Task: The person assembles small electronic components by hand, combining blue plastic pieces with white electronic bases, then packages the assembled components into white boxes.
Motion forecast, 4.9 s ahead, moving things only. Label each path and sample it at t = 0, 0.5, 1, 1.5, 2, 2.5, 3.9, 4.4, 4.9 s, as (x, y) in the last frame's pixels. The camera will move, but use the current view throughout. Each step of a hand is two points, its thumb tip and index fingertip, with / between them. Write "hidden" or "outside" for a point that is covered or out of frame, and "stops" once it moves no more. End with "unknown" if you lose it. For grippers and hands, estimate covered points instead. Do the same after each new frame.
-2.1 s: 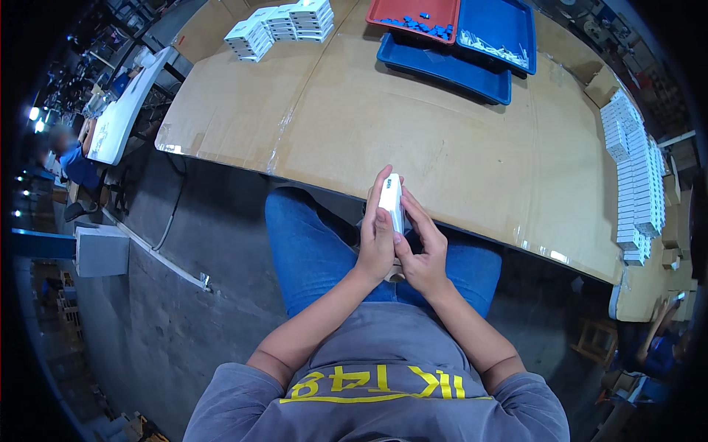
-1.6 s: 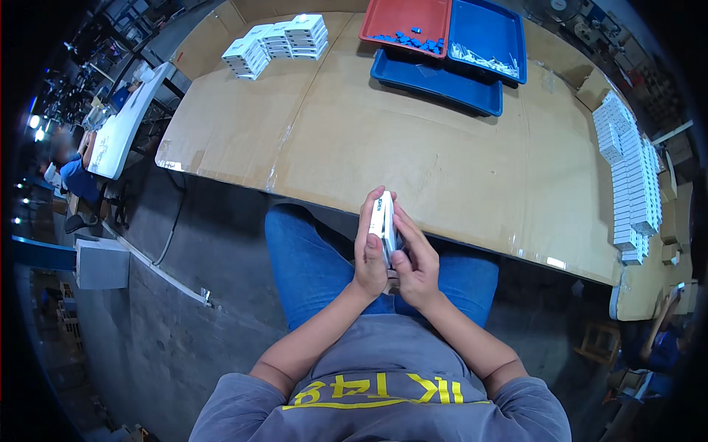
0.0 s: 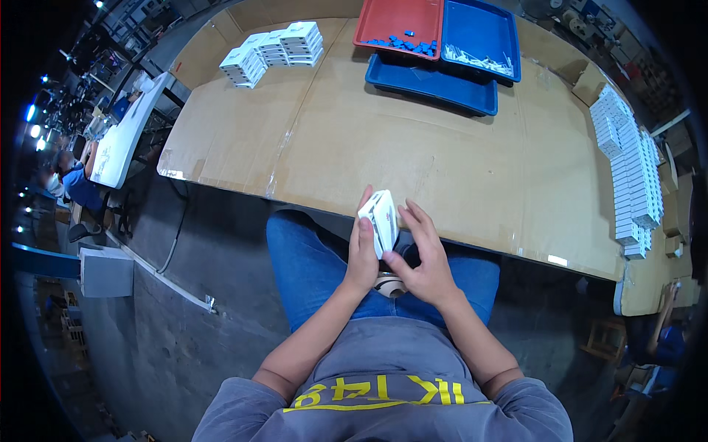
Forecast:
white square plastic base: (376, 223) (399, 241) (411, 227) (382, 218) (380, 221) (381, 220) (390, 216) (394, 219) (391, 229)
white square plastic cover: (389, 221) (410, 240) (421, 224) (390, 216) (390, 218) (389, 220) (398, 217) (401, 221) (400, 228)
left hand: (362, 220)/(372, 194) (382, 218)/(412, 219) (414, 233)/(392, 200) (384, 217)/(382, 200) (383, 220)/(389, 209) (378, 207)/(389, 210) (384, 225)/(388, 188) (391, 228)/(383, 183) (400, 235)/(388, 195)
right hand: (384, 257)/(402, 209) (387, 276)/(404, 220) (441, 220)/(416, 203) (396, 246)/(398, 215) (398, 245)/(398, 221) (402, 237)/(396, 225) (395, 244)/(402, 214) (410, 230)/(406, 207) (396, 233)/(399, 210)

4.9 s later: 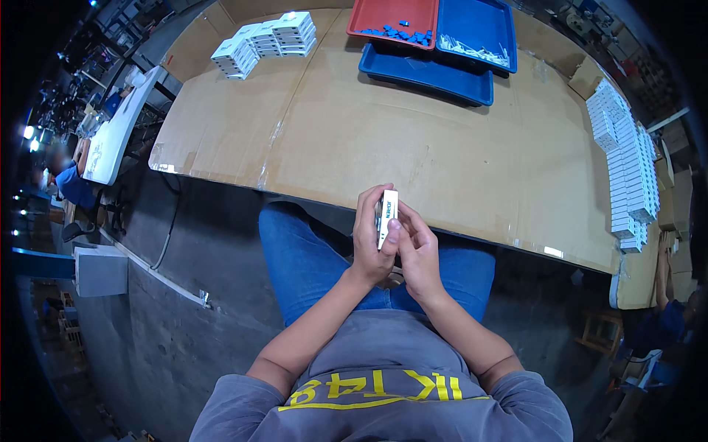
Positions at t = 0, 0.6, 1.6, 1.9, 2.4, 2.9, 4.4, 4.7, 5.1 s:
white square plastic base: (386, 219) (390, 217) (384, 224) (376, 215) (365, 221) (357, 227) (380, 210) (377, 174) (382, 161)
white square plastic cover: (395, 218) (399, 216) (396, 222) (387, 213) (376, 218) (370, 227) (418, 178) (423, 173) (425, 169)
left hand: (395, 225)/(383, 184) (383, 240)/(378, 184) (371, 199)/(400, 201) (391, 236)/(369, 182) (372, 232)/(361, 192) (355, 241)/(354, 197) (351, 187)/(386, 182) (360, 173)/(363, 155) (388, 189)/(390, 172)
right hand: (390, 223)/(394, 200) (399, 219)/(394, 203) (381, 249)/(388, 200) (397, 215)/(383, 202) (379, 222)/(371, 206) (376, 228)/(364, 212) (418, 186)/(428, 149) (429, 188)/(436, 181) (422, 192)/(427, 179)

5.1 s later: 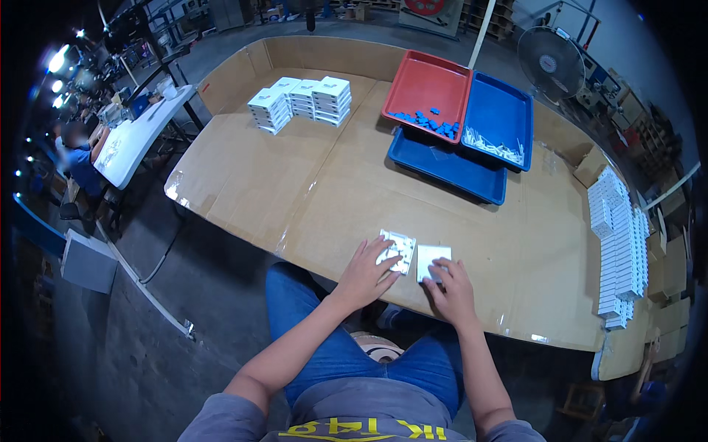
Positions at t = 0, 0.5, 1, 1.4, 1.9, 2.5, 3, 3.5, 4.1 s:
white square plastic base: (396, 252) (399, 229) stops
white square plastic cover: (434, 263) (438, 234) stops
small clear plastic bag: hidden hidden hidden (471, 163) (417, 262) (401, 289) (399, 297) (399, 295) (393, 292)
left hand: (397, 277)/(401, 261) (407, 256)/(402, 235) (407, 257)/(402, 233) (405, 256)/(400, 234) (409, 250)/(415, 252) (395, 282)/(389, 274) (401, 304)/(399, 295) (392, 295)/(389, 294) (389, 283)/(396, 285)
right hand: (426, 283)/(433, 271) (450, 200)/(454, 190) (451, 166)/(463, 161) (477, 164)/(479, 159) (429, 263)/(428, 262) (419, 287)/(416, 287) (410, 292)/(408, 294) (407, 294)/(410, 293) (403, 299)/(405, 289)

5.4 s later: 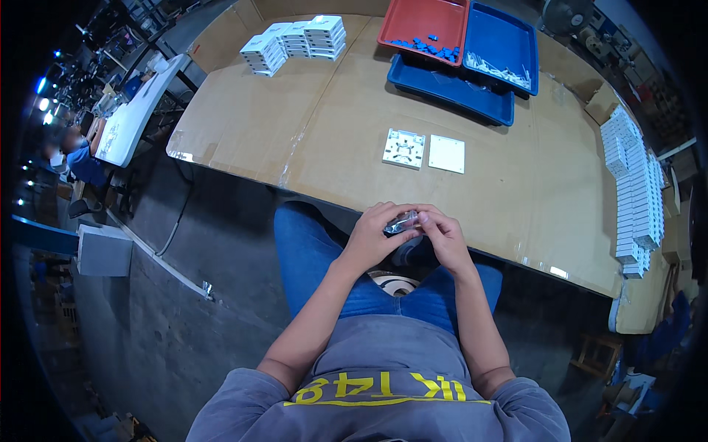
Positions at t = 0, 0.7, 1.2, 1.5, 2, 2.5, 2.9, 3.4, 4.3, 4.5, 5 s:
small clear plastic bag: (402, 223) (404, 229) (408, 240) (404, 244) (409, 237) (414, 196) (415, 186) (417, 189) stops
left hand: (416, 235)/(414, 208) (412, 238)/(414, 213) (412, 224)/(420, 228) (408, 222)/(418, 236) (408, 212)/(422, 223) (408, 174)/(431, 184) (404, 168)/(430, 176) (410, 171)/(435, 182) stops
right hand: (423, 214)/(408, 222) (413, 225)/(409, 228) (426, 209)/(407, 206) (416, 217)/(395, 223) (410, 213)/(400, 221) (484, 133)/(471, 139) (515, 87)/(512, 85) (517, 82)/(513, 80) (507, 71)/(508, 72) (505, 76)/(506, 76) (504, 76)/(506, 77)

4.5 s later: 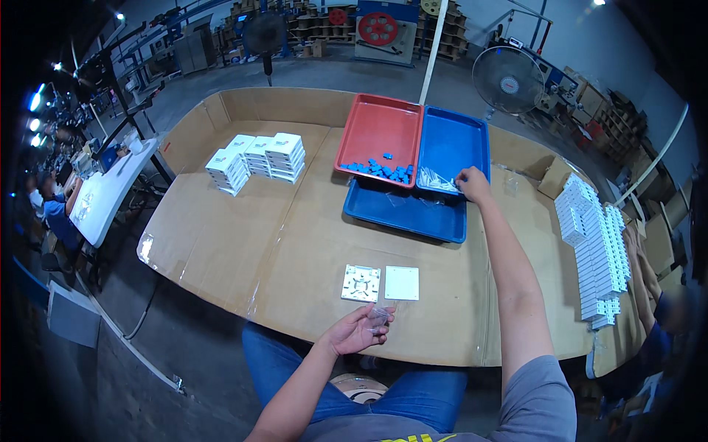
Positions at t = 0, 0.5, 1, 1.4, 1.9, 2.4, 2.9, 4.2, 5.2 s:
small metal screw: hidden hidden (436, 219) (403, 317) (387, 316) hidden hidden hidden hidden
right hand: (458, 181)/(460, 181) (458, 181)/(460, 181) (437, 224)/(437, 223) (407, 311)/(408, 308) (391, 315)/(390, 311) (383, 309)/(379, 309) (377, 304)/(375, 306) (452, 186)/(458, 184) (457, 189)/(453, 184)

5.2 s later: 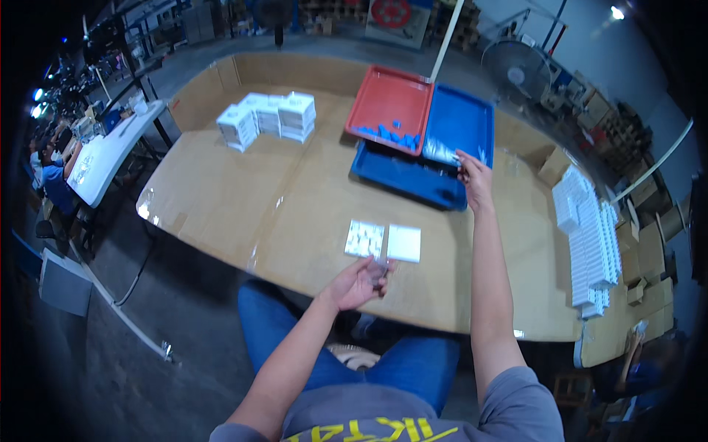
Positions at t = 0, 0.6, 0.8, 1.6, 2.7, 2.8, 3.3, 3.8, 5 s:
small clear plastic bag: (377, 271) (377, 275) (378, 277) (380, 278) (370, 285) (374, 281) (375, 281) (380, 283) (384, 277)
small white plastic wall plug: (456, 157) (397, 261) (389, 266) (378, 285) (369, 289) (368, 289) (370, 287) (373, 291) (377, 286)
left hand: (369, 256)/(392, 261) (372, 259)/(396, 268) (371, 260)/(392, 268) (376, 263)/(390, 269) (373, 271)/(388, 276) (369, 266)/(387, 272) (372, 264)/(395, 270) (374, 266)/(398, 276) (377, 262)/(399, 270)
right hand: (461, 159)/(457, 154) (406, 259)/(406, 254) (398, 263)/(397, 258) (388, 266)/(381, 267) (374, 274)/(373, 284) (384, 257)/(379, 267) (470, 160)/(467, 156) (465, 159)/(465, 157) (444, 208)/(441, 206)

